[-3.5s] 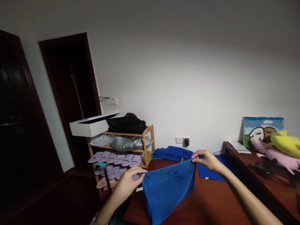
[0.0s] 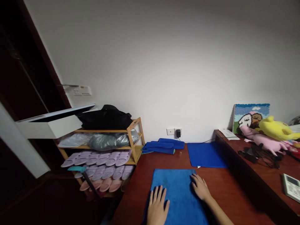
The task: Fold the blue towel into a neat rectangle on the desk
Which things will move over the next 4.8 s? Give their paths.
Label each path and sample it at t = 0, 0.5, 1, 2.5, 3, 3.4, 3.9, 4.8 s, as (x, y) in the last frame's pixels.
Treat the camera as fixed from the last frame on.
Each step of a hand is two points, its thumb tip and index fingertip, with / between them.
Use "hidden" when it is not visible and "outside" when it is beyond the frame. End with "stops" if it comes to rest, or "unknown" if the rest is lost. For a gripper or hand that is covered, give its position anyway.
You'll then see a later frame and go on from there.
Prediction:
left hand: (168, 202)/(166, 189) (170, 192)/(170, 181) (185, 179)/(185, 171) (163, 175)/(159, 168) (164, 173)/(161, 166) (189, 183)/(188, 173) (159, 183)/(157, 173) (192, 191)/(191, 179)
right hand: (193, 182)/(191, 175) (190, 178)/(193, 171) (192, 179)/(193, 172) (191, 178)/(194, 171) (191, 177)/(193, 170) (192, 178)/(193, 171) (192, 178)/(194, 171) (193, 190)/(195, 181)

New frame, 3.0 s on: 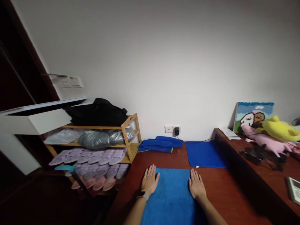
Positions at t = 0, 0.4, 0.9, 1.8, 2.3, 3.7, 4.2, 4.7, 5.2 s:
left hand: (161, 174)/(158, 165) (187, 185)/(186, 174) (155, 184)/(153, 173) (191, 193)/(189, 180) (155, 190)/(151, 180) (152, 203)/(149, 189) (168, 201)/(166, 186) (163, 209)/(161, 193) (151, 211)/(150, 194)
right hand: (189, 178)/(191, 170) (190, 179)/(191, 171) (190, 179)/(192, 171) (192, 192)/(193, 182) (191, 190)/(193, 180) (193, 209)/(195, 195) (192, 214)/(195, 199) (192, 214)/(194, 200) (193, 205)/(196, 192)

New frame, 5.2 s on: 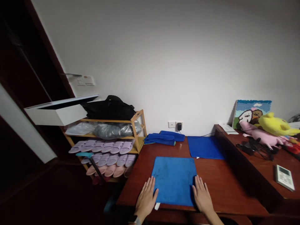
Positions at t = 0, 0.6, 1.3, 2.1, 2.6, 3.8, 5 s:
left hand: (157, 189)/(155, 177) (157, 190)/(155, 178) (191, 179)/(190, 170) (160, 173)/(157, 166) (160, 174)/(157, 165) (162, 164)/(159, 157) (167, 171)/(164, 163)
right hand: (192, 186)/(195, 177) (190, 178)/(193, 170) (191, 179)/(192, 171) (188, 168)/(190, 162) (188, 164)/(191, 159) (188, 165)/(191, 160) (188, 168)/(191, 162)

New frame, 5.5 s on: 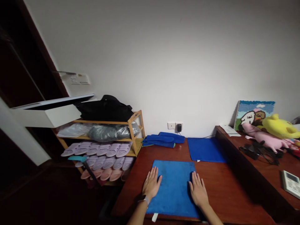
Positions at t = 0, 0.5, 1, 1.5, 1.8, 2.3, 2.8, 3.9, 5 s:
left hand: (161, 176)/(157, 167) (171, 176)/(169, 167) (171, 185)/(167, 175) (160, 187)/(155, 176) (160, 186)/(155, 175) (189, 192)/(187, 179) (158, 188)/(154, 176) (188, 183)/(187, 171) (163, 178)/(158, 169)
right hand: (189, 181)/(193, 173) (190, 185)/(194, 176) (191, 185)/(194, 176) (193, 193)/(195, 183) (193, 199)/(195, 187) (193, 199)/(194, 188) (193, 195)/(195, 185) (191, 182)/(193, 174) (188, 169)/(191, 163)

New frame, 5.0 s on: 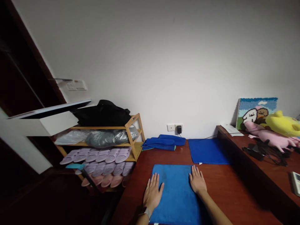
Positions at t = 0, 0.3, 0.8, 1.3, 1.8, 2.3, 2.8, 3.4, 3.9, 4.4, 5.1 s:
left hand: (163, 183)/(159, 173) (163, 182)/(159, 173) (191, 175)/(190, 167) (162, 170)/(158, 163) (174, 170)/(171, 162) (166, 175)/(162, 167) (162, 176)/(158, 168) (172, 177)/(170, 167) (163, 190)/(158, 179) (160, 190)/(156, 179) (187, 202)/(184, 186)

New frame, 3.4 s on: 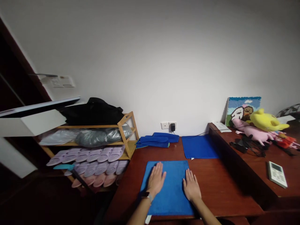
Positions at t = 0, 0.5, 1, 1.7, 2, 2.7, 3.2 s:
left hand: (165, 174)/(163, 164) (156, 186)/(152, 176) (153, 186)/(149, 177) (179, 196)/(177, 182) (151, 195)/(148, 183) (151, 197)/(148, 184) (184, 185)/(182, 174)

